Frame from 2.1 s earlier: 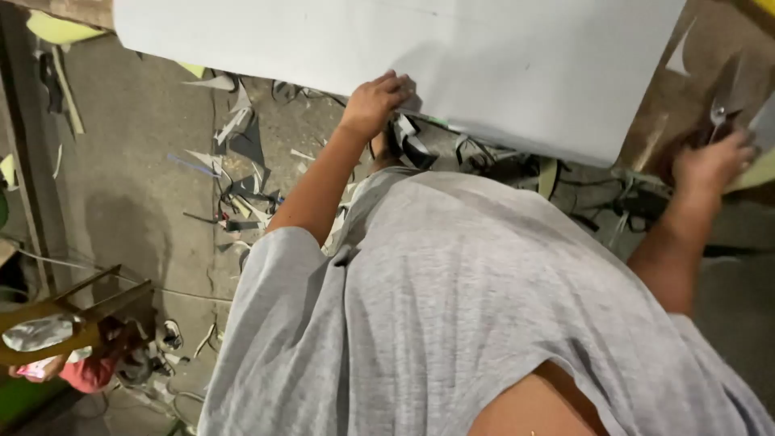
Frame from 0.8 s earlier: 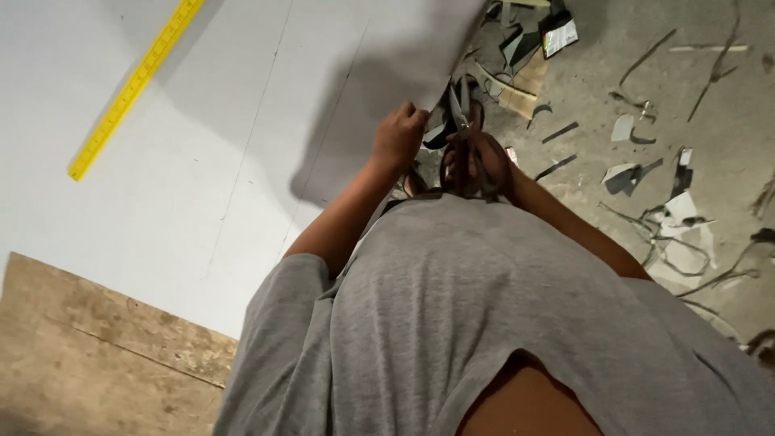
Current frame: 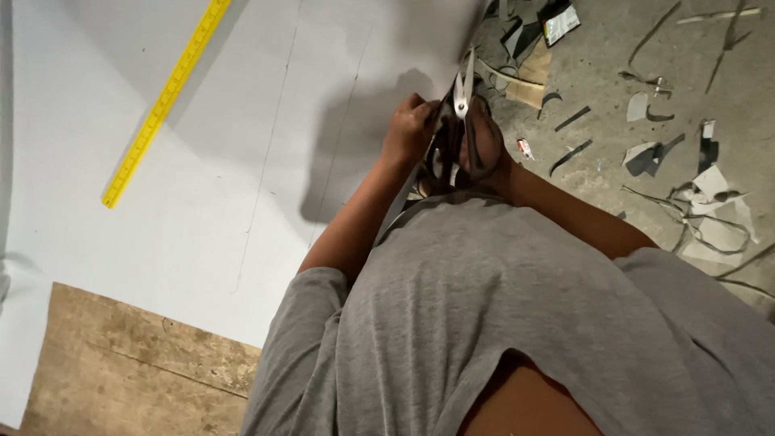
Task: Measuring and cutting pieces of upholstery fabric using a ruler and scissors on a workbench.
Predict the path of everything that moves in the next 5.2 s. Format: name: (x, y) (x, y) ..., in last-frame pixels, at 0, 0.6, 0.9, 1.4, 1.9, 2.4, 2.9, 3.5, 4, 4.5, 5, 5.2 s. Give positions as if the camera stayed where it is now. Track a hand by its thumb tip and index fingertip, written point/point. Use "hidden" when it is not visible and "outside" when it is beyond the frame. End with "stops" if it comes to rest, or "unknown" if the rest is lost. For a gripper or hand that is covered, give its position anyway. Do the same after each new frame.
large scissors with maroon handles: (461, 119) (459, 87) (461, 84) (472, 54) (526, 42) (517, 13) outside outside outside outside outside outside
large light gray fabric sheet: (218, 145) (220, 145) (221, 143) (218, 150) (269, 170) (319, 171) (338, 163) (343, 153) (359, 139) (363, 34) (355, 15) (346, 9)
left hand: (438, 108)/(440, 103) (431, 115)/(435, 101) (430, 120)/(436, 102) (434, 113)/(438, 104) (474, 75)/(463, 48) (476, 17)/(475, 18) (479, 8)/(477, 5) (469, 8)/(470, 2) outside/(457, 15) outside outside outside/(424, 1)
right hand: (459, 73)/(454, 115) (446, 88)/(442, 97) (467, 55)/(442, 74) (481, 22)/(446, 31) (517, 57)/(518, 52) (516, 23)/(513, 23) outside/(501, 8) outside outside outside outside outside

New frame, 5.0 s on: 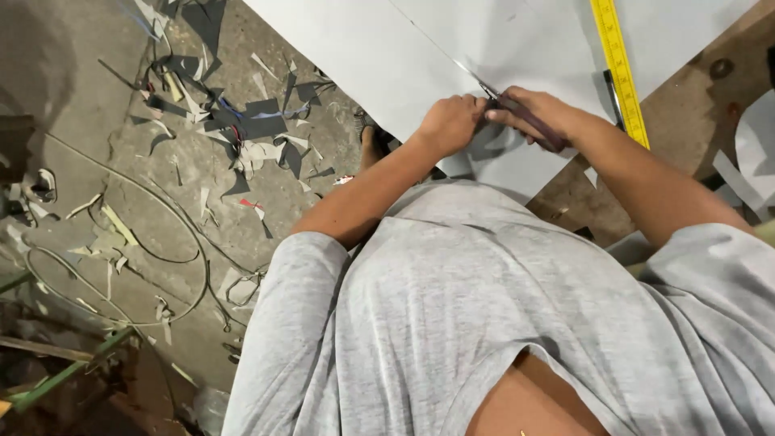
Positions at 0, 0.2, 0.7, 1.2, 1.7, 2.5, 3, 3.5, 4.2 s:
large scissors with maroon handles: (506, 104) (494, 99) (440, 61) (370, 16) outside outside outside outside outside
large light gray fabric sheet: (509, 55) (502, 45) (441, 14) outside outside outside stops
left hand: (470, 119)/(472, 109) (463, 123)/(465, 116) (462, 130)/(466, 124) (444, 146)/(450, 144) (437, 165)/(436, 163) (361, 75)/(385, 45) (349, 70)/(374, 31) (378, 90)/(389, 46) (371, 65)/(379, 62)
right hand: (488, 111)/(500, 113) (480, 107)/(489, 112) (419, 64)/(442, 80) (343, 24)/(376, 29) outside outside outside outside outside

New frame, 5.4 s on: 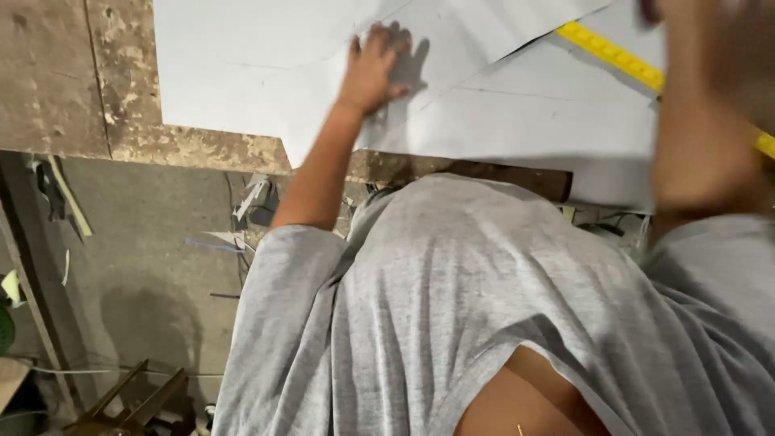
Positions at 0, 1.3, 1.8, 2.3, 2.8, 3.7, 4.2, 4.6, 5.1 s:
large scissors with maroon handles: hidden (479, 110) (474, 106) (463, 92) (453, 77) (459, 1) (339, 102) (444, 49) (416, 17)
gray and black fabric panel: hidden (339, 109) (340, 107) (339, 107) (334, 115) (366, 110) (380, 107) (408, 102) (400, 88)
long gray and black fabric strip: (454, 42) (524, 9) stops
left hand: (410, 91)/(404, 39) (429, 94)/(437, 83) (433, 93)/(437, 84) (428, 95)/(438, 84) (433, 100)/(433, 98) (440, 116)/(445, 97) (326, 119)/(340, 115) (351, 113)/(345, 114) (372, 103)/(357, 104)

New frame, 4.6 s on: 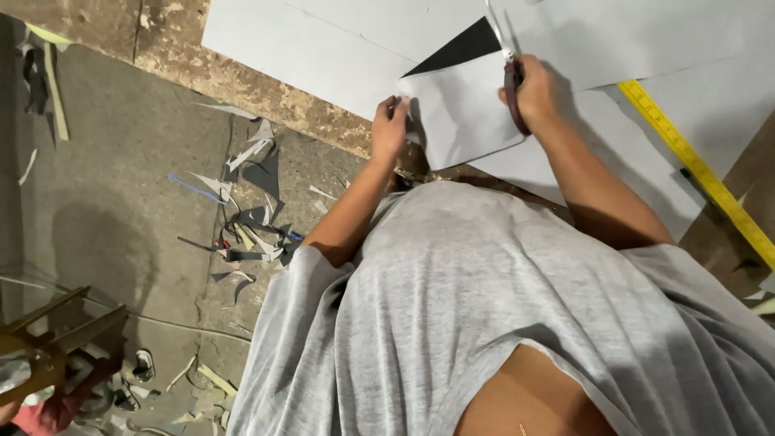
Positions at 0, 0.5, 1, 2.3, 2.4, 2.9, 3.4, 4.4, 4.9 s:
large scissors with maroon handles: (510, 67) (497, 27) (501, 23) (545, 50) (539, 58) (536, 73) (538, 68) (550, 55) (606, 62)
gray and black fabric panel: (460, 107) (457, 90) (461, 87) (470, 96) (473, 102) (470, 114) (470, 111) (472, 96) (505, 93)
left hand: (406, 99)/(394, 99) (426, 97)/(409, 93) (432, 93)/(413, 82) (432, 73)/(426, 65) (437, 83)/(427, 73) (435, 92)/(428, 87) (440, 91)/(434, 85) (448, 80)/(438, 70) (507, 79)/(492, 71)
right hand: (500, 88)/(508, 64) (494, 45)/(499, 32) (504, 32)/(503, 25) (522, 67)/(538, 41) (524, 72)/(539, 48) (525, 93)/(541, 71) (528, 89)/(542, 68) (534, 70)/(546, 46) (572, 75)/(590, 46)

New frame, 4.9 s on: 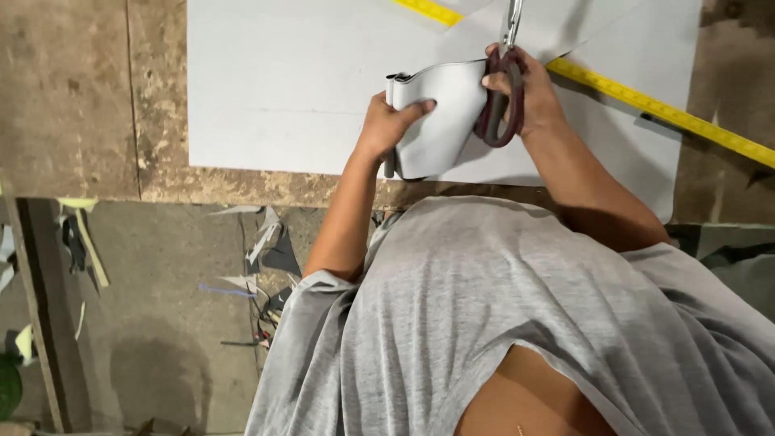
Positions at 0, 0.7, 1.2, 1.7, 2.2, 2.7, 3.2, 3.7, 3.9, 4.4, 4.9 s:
large scissors with maroon handles: (506, 61) (506, 92) (494, 108) (497, 114) (500, 104) (514, 95) (546, 57) (586, 17) (572, 16) (484, 97) (507, 81)
gray and black fabric panel: (436, 115) (441, 86) (445, 88) (438, 99) (433, 114) (438, 113) (422, 57) (455, 60) (453, 68) (434, 101) (381, 61)
left hand: (431, 104)/(419, 102) (429, 68)/(398, 56) (436, 66)/(407, 49) (432, 66)/(406, 44) (436, 82)/(411, 45) (445, 80)/(422, 47) (393, 47)/(384, 48) (343, 90)/(377, 71) (400, 95)/(390, 77) (392, 103)/(411, 105) (369, 105)/(361, 97)
right hand: (483, 80)/(488, 53) (494, 90)/(491, 89) (479, 121)/(474, 99) (489, 142)/(481, 128) (480, 138)/(484, 108) (517, 111)/(497, 108) (489, 87)/(518, 39) (527, 45)/outside (512, 49)/outside (492, 104)/(474, 86) (480, 99)/(495, 65)

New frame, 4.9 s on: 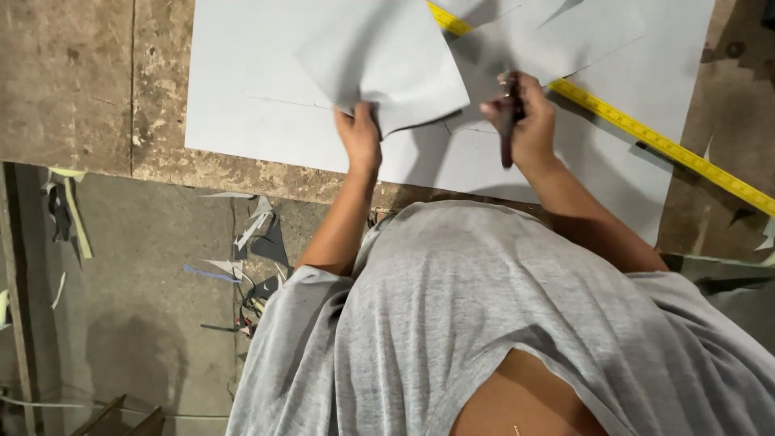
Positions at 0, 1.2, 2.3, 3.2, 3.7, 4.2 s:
large scissors with maroon handles: (509, 97) (492, 135) (513, 114) (516, 96) (524, 90) (670, 87)
gray and black fabric panel: (387, 63) (390, 64) (422, 69) (424, 76) (440, 74) (607, 64)
long gray and black fabric strip: (551, 42) (551, 42) (551, 42) (551, 42) (551, 42) (476, 57)
left hand: (371, 104)/(365, 97) (346, 84)/(336, 71) (361, 82)/(370, 66) (382, 94)/(395, 101) (403, 97)/(413, 108) (428, 79)/(449, 77)
right hand: (481, 112)/(499, 81) (474, 151)/(477, 133) (486, 116)/(493, 108) (501, 99)/(502, 110) (514, 85)/(513, 107) (619, 80)/(623, 122)

